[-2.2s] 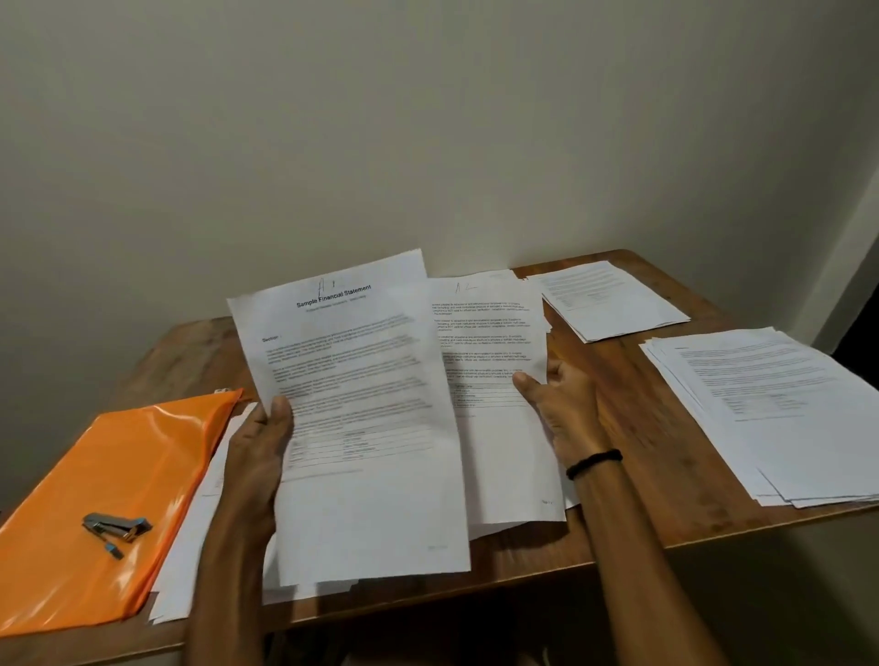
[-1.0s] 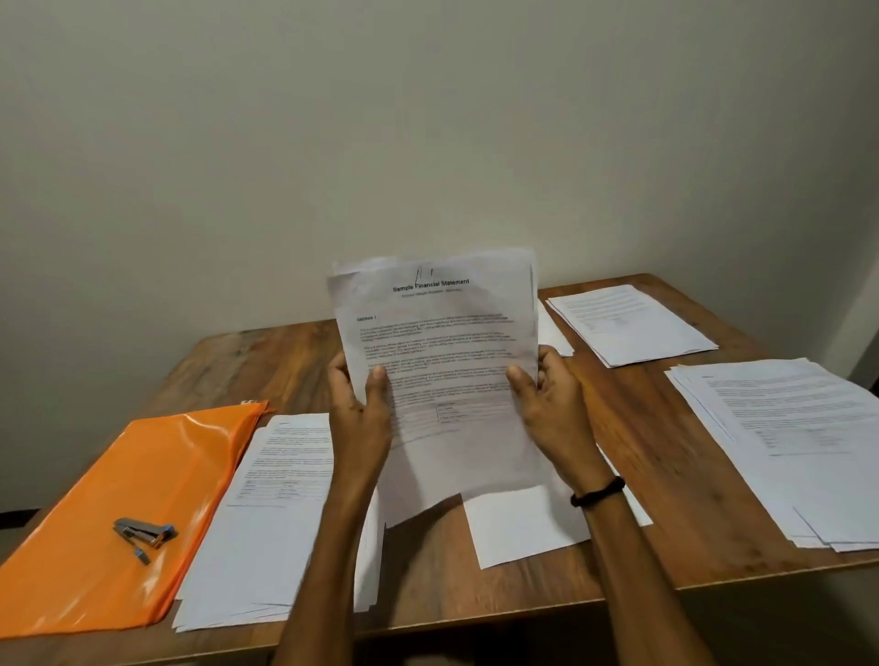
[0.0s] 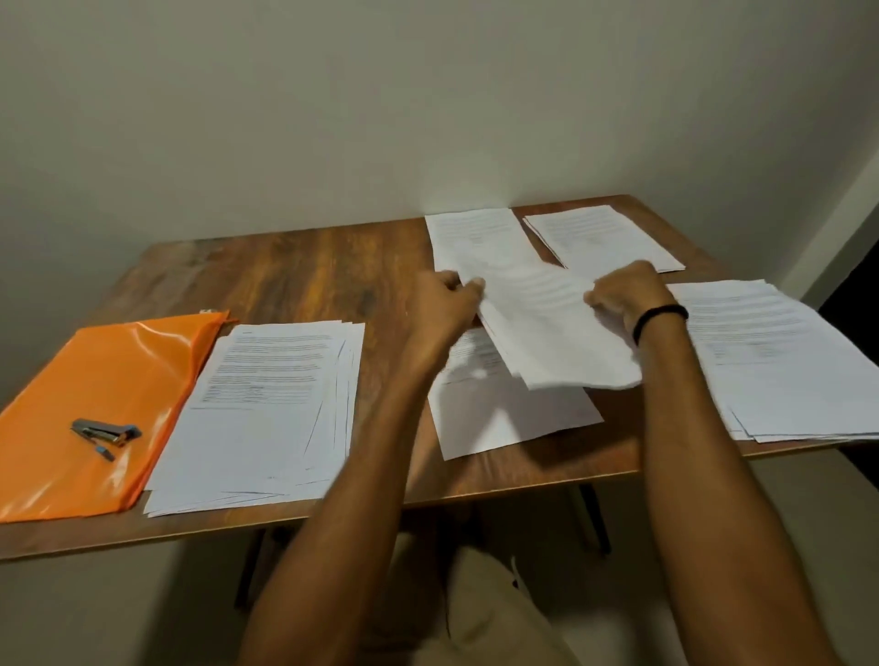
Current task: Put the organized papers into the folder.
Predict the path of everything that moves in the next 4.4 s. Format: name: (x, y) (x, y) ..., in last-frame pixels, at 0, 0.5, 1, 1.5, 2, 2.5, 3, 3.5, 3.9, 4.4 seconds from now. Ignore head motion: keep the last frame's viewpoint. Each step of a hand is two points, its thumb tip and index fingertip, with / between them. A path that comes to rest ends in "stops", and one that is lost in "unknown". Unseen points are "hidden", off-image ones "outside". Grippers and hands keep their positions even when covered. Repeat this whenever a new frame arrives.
financial statement paper stack with title page: (556, 327) (563, 356) (495, 356) (491, 360) (502, 357) (520, 358) stops
printed white sheet: hidden hidden hidden hidden hidden hidden (263, 410) (328, 381) (389, 369) (398, 391)
left hand: (479, 282)/(479, 295) (547, 318)/(526, 288) (445, 341)/(437, 335) (438, 352)/(433, 347) (460, 361)/(446, 343) (465, 359)/(458, 354) (316, 386)/(301, 374) (314, 366)/(283, 339) (318, 353)/(318, 341) (332, 356)/(322, 343)
right hand: (586, 300)/(594, 294) (589, 324)/(589, 335) (543, 328)/(545, 336) (546, 338)/(553, 342) (509, 348)/(552, 326) (528, 342)/(568, 327) (352, 363)/(354, 383) (353, 349)/(361, 343) (466, 307)/(475, 321) (517, 348)/(584, 336)

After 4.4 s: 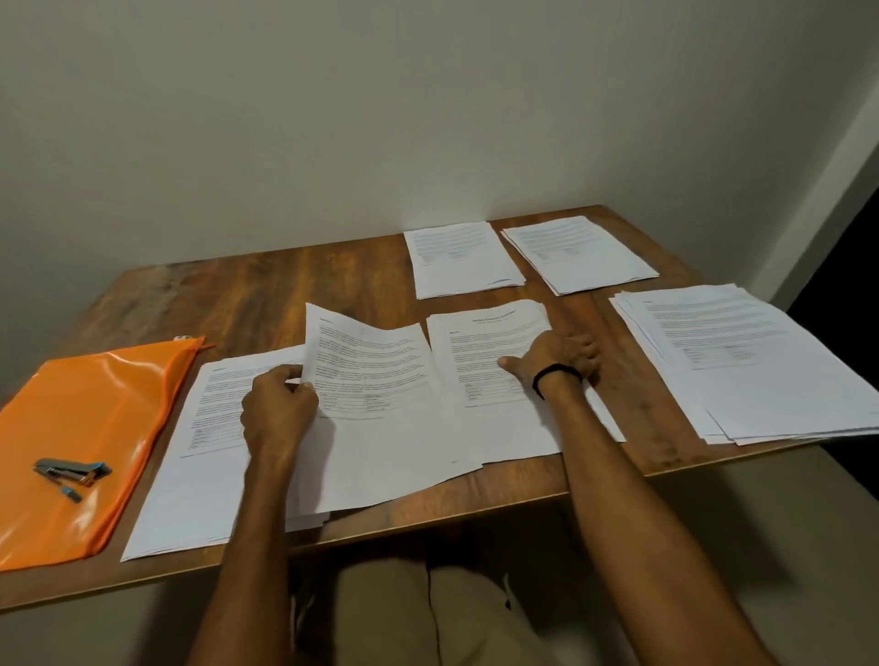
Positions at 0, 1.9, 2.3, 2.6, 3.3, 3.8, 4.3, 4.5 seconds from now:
financial statement paper stack with title page: (505, 378) (494, 389) (498, 391) (498, 391) (498, 391) (506, 387) (509, 358) (559, 278)
printed white sheet: hidden (252, 440) (244, 442) (243, 440) (317, 382) (394, 423) (397, 420) (407, 421)
left hand: (312, 379)/(301, 367) (428, 373)/(422, 356) (302, 404)/(286, 387) (284, 417)/(271, 405) (277, 379)/(253, 365) (346, 400)/(336, 385) (346, 403)/(338, 389) (355, 399)/(343, 382)
right hand: (500, 362)/(565, 347) (500, 373)/(518, 360) (391, 374)/(397, 378) (295, 409)/(321, 398) (381, 358)/(387, 355) (499, 373)/(560, 371) (525, 345)/(553, 323) (563, 260)/(607, 250)

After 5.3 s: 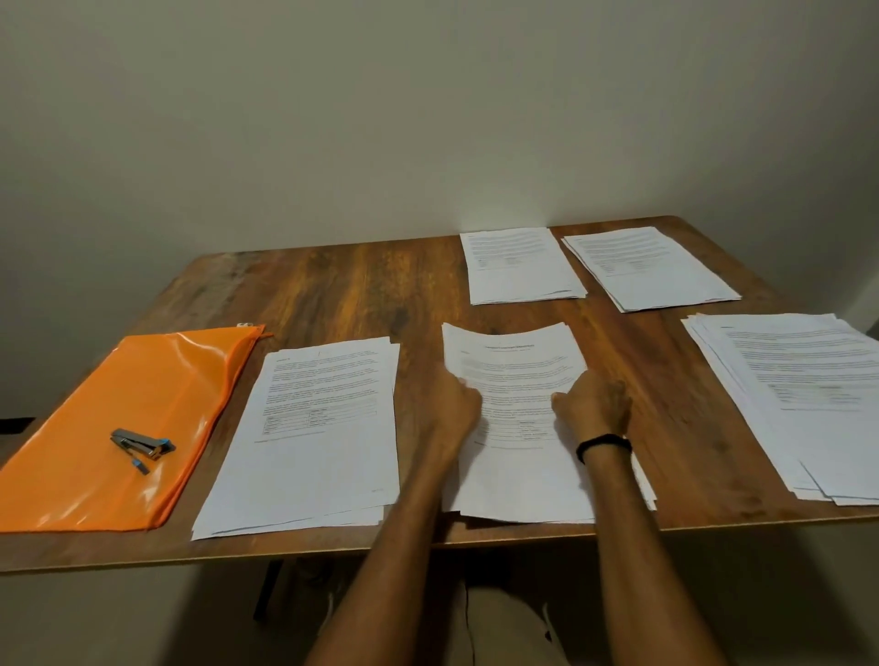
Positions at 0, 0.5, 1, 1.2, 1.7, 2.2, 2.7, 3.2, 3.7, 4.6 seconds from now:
financial statement paper stack with title page: (525, 419) (548, 421) (548, 421) (548, 421) (548, 421) (548, 421) (548, 421) (548, 421) (548, 421) (543, 426)
printed white sheet: hidden hidden hidden hidden hidden (355, 399) (340, 399) (403, 400) (504, 333) (421, 423)
loose pile of printed pages: (313, 437) (313, 437) (297, 439) (275, 443) (296, 437) (290, 445) (285, 448) (266, 442) (291, 429) (311, 426)
left hand: (465, 369)/(459, 355) (403, 403)/(360, 397) (342, 394)/(346, 409) (334, 362)/(337, 396) (306, 393)/(303, 389) (302, 366)/(323, 403) (313, 398)/(317, 405) (349, 392)/(322, 371) (379, 380)/(369, 388) (377, 397)/(373, 378)
right hand: (558, 395)/(575, 388) (460, 375)/(455, 373) (358, 411)/(382, 399) (337, 409)/(350, 400) (346, 400)/(364, 408) (283, 440)/(283, 446) (340, 413)/(361, 400) (429, 377)/(443, 367) (557, 325)/(562, 315) (550, 407)/(609, 402)

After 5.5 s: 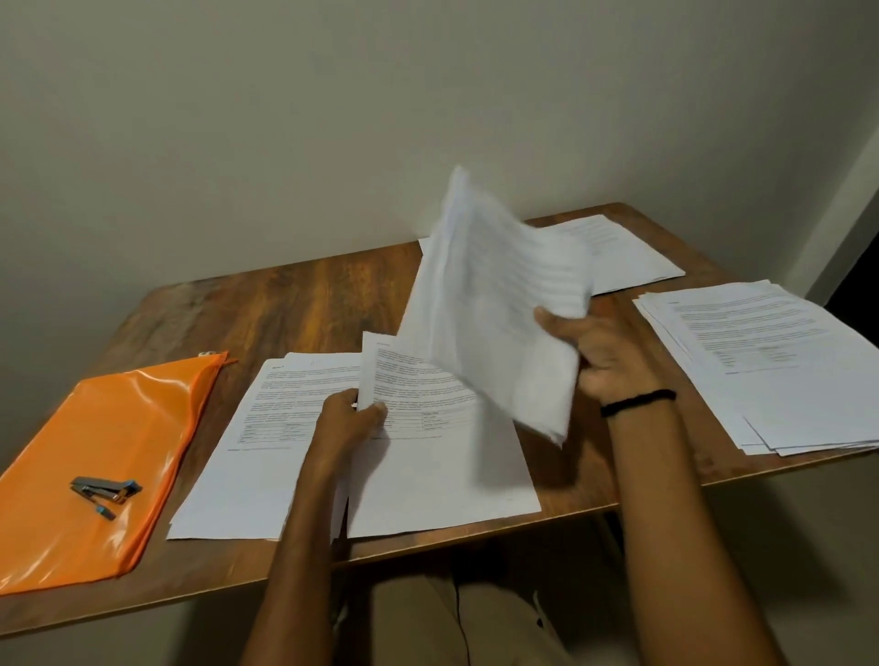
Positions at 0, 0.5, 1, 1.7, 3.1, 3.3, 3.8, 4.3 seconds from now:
financial statement paper stack with title page: (501, 309) (441, 423) (448, 293) (510, 407) (492, 404) stops
printed white sheet: hidden hidden hidden hidden (397, 249) (348, 356) (333, 450) (329, 445)
loose pile of printed pages: (268, 446) (268, 446) (268, 446) (289, 444) (318, 457) (337, 482) (323, 462) (325, 460)
left hand: (379, 406)/(381, 403) (381, 388)/(387, 377) (397, 321)/(367, 298) (390, 405)/(347, 388) (326, 438)/(302, 418) (304, 445)/(295, 435) (222, 419)/(252, 437) (286, 447)/(266, 444)
right hand: (529, 316)/(530, 306) (475, 389)/(492, 381) (513, 319)/(519, 312) (521, 374)/(537, 357) (449, 208)/(458, 217) (388, 284)/(399, 292) (363, 378)/(375, 376) (341, 388)/(366, 374)

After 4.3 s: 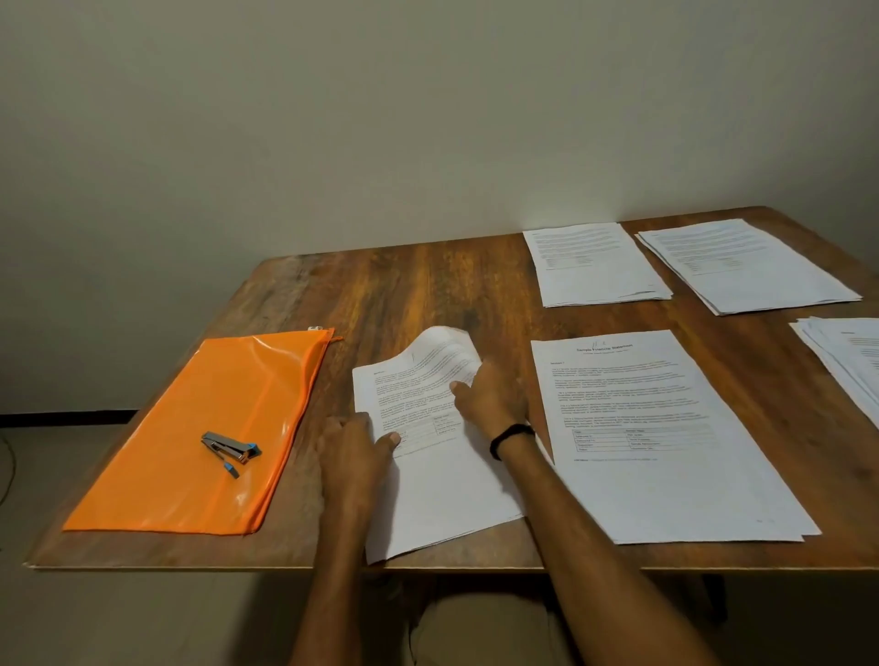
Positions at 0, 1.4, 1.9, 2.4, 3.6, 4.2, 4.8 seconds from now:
financial statement paper stack with title page: (648, 428) (615, 422) (513, 374) (458, 426) (438, 334) (439, 346) (438, 342)
loose pile of printed pages: (439, 456) (448, 447) (422, 469) hidden hidden hidden hidden
left hand: (396, 434)/(376, 428) (395, 421)/(390, 402) (403, 397)/(407, 398) (415, 401)/(413, 384) (401, 352)/(396, 323) (403, 362)/(403, 334) (389, 359)/(386, 331)
right hand: (453, 382)/(476, 370) (651, 394)/(650, 368) (554, 362)/(553, 345) (494, 396)/(506, 385) (545, 349)/(525, 320) (524, 299)/(543, 280) (513, 339)/(506, 323)

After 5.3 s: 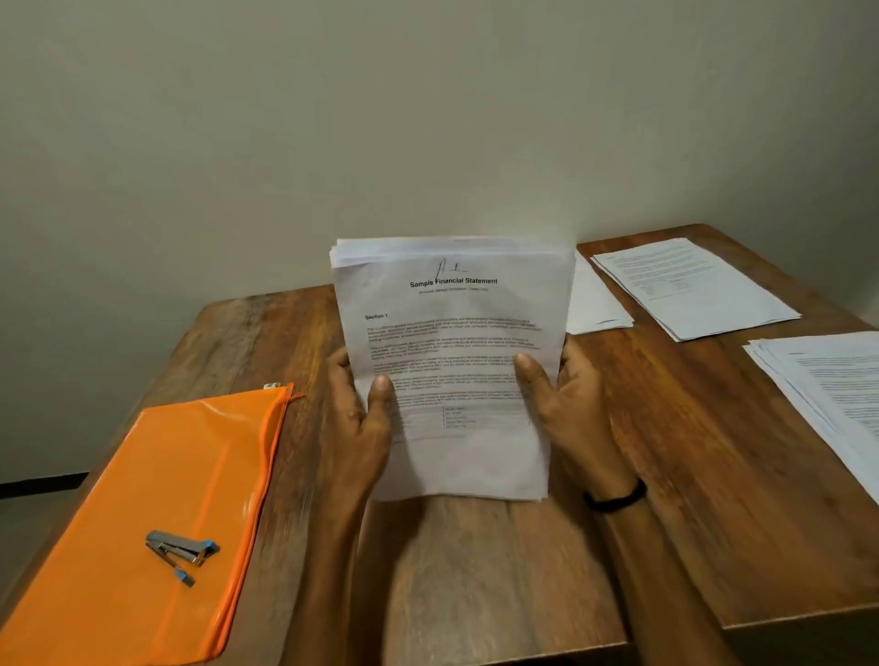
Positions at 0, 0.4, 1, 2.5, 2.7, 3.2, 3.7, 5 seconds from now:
financial statement paper stack with title page: (453, 371) (455, 368) (455, 359) (451, 363) (442, 358) (449, 362) (446, 365) (453, 464)
left hand: (384, 378)/(367, 350) (390, 398)/(374, 374) (379, 402)/(375, 384) (372, 422)/(367, 403) (368, 429)/(358, 408) (373, 433)/(365, 411) (379, 443)/(367, 416) (374, 502)/(367, 477)
right hand: (518, 359)/(522, 336) (527, 388)/(529, 356) (529, 392)/(533, 380) (520, 398)/(526, 390) (520, 396)/(527, 389) (518, 406)/(521, 391) (519, 411)/(520, 392) (495, 421)/(484, 412)

